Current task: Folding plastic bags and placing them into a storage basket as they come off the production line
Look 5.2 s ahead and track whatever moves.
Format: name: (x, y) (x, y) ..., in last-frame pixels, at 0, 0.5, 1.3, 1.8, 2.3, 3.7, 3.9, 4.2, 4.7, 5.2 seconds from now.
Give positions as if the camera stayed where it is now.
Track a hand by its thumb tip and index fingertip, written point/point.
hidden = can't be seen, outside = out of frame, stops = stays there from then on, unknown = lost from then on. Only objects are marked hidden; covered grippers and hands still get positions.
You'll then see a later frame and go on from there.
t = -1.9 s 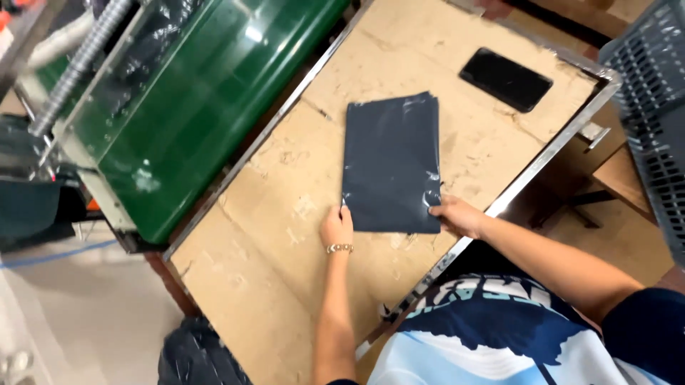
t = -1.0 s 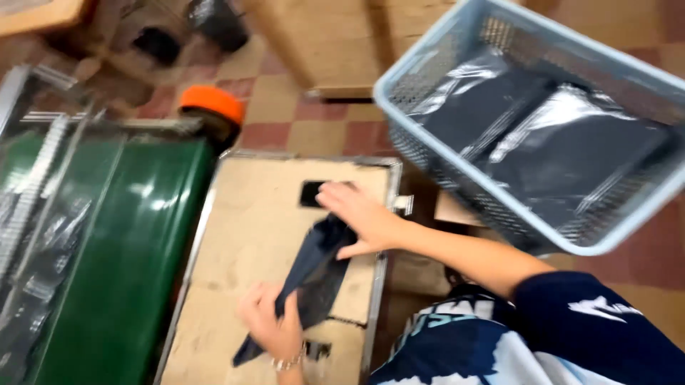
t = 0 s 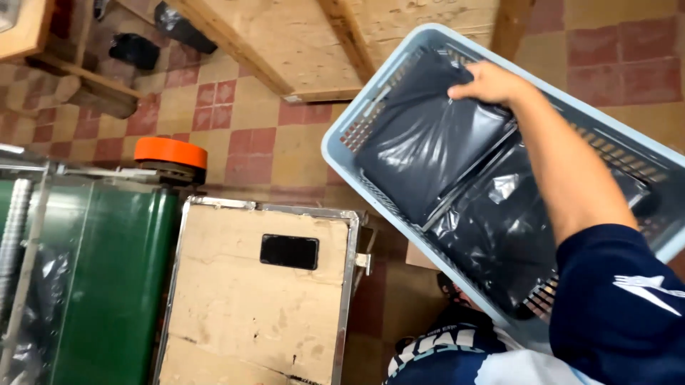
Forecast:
black plastic bag: (430, 137) (446, 149) hidden hidden hidden hidden hidden hidden hidden hidden
black plastic bag: (41, 294) (41, 294) (41, 294) (41, 294) (41, 294) outside outside outside outside outside
right hand: (450, 95)/(450, 86) (412, 187)/(404, 139) (238, 360)/(227, 346) outside/(228, 365) outside/(227, 363) outside/(230, 361) (231, 364)/(232, 352) (252, 306)/(236, 296) outside/(311, 383) (214, 317)/(221, 307)

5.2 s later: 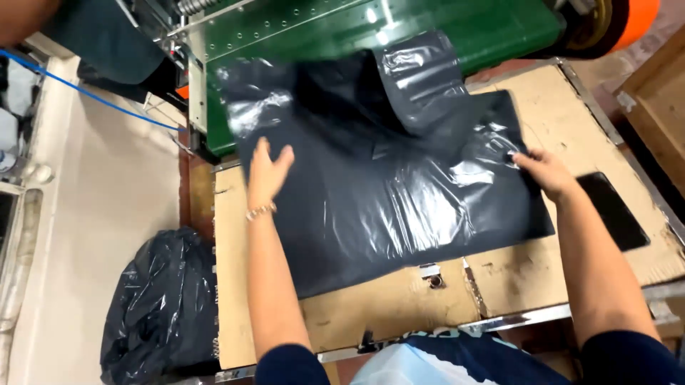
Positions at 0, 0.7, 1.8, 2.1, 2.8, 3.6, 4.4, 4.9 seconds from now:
black plastic bag: (391, 176) (386, 176) (393, 220) (392, 223) (393, 217) (395, 213) (409, 226) (415, 245)
left hand: (290, 149)/(262, 139) (274, 303)/(276, 318) (403, 195)/(387, 172) (403, 196)/(387, 171) (397, 198)/(385, 184) (388, 193)/(381, 171) (289, 169)/(321, 170) (276, 207)/(275, 206)
right hand: (513, 156)/(513, 156) (539, 213)/(552, 191) (431, 130)/(440, 138) (406, 151)/(417, 144) (378, 206)/(365, 183) (404, 200)/(401, 168) (475, 103)/(481, 89) (504, 169)/(501, 168)

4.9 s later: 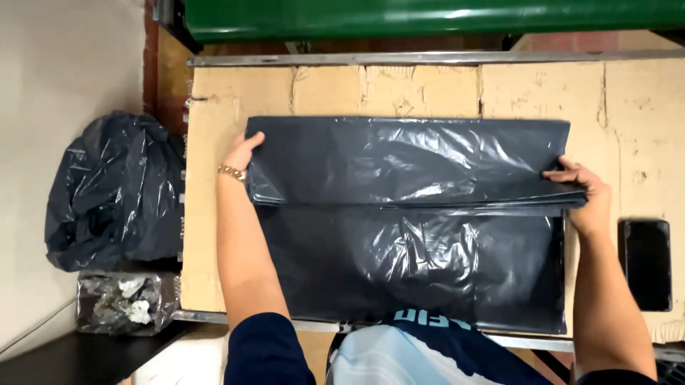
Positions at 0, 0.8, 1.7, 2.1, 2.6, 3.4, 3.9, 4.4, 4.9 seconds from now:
black plastic bag: (412, 219) (407, 223) (398, 221) (407, 218) (422, 220) (416, 231) (464, 227) (474, 230) (473, 241)
left hand: (263, 133)/(262, 128) (293, 137)/(286, 115) (260, 265)/(264, 260) (405, 254)/(402, 222) (430, 218)/(426, 185) (333, 305)/(322, 294) (383, 189)/(375, 197) (400, 209)/(391, 211) (489, 206)/(482, 192)
right hand: (555, 180)/(553, 178) (527, 142)/(531, 116) (547, 286)/(537, 266) (387, 260)/(402, 214) (394, 212)/(418, 170) (348, 291)/(346, 270) (475, 284)/(449, 272) (454, 300)/(456, 296) (535, 353)/(563, 335)

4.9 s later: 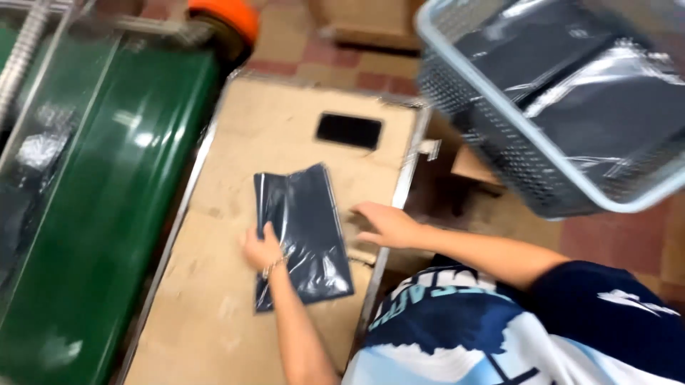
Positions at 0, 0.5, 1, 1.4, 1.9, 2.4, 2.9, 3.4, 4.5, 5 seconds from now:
black plastic bag: (302, 237) (443, 151) outside (579, 134) (584, 127) (585, 128) hidden hidden hidden hidden
left hand: (270, 224)/(258, 226) (380, 206)/(360, 197) (311, 241)/(304, 232) (340, 215)/(331, 217) (337, 227)/(334, 222) (315, 285)/(312, 277) (282, 384)/(280, 377) (257, 376)/(256, 370) (243, 360)/(245, 360) (242, 361)/(245, 361)
right hand: (359, 234)/(354, 208) (512, 103)/(494, 82) outside (652, 77)/(651, 75) (648, 73)/(657, 64) (544, 103)/(542, 74) (295, 228)/(283, 211) (285, 249)/(273, 226) (282, 251)/(271, 224) (280, 253)/(269, 226)

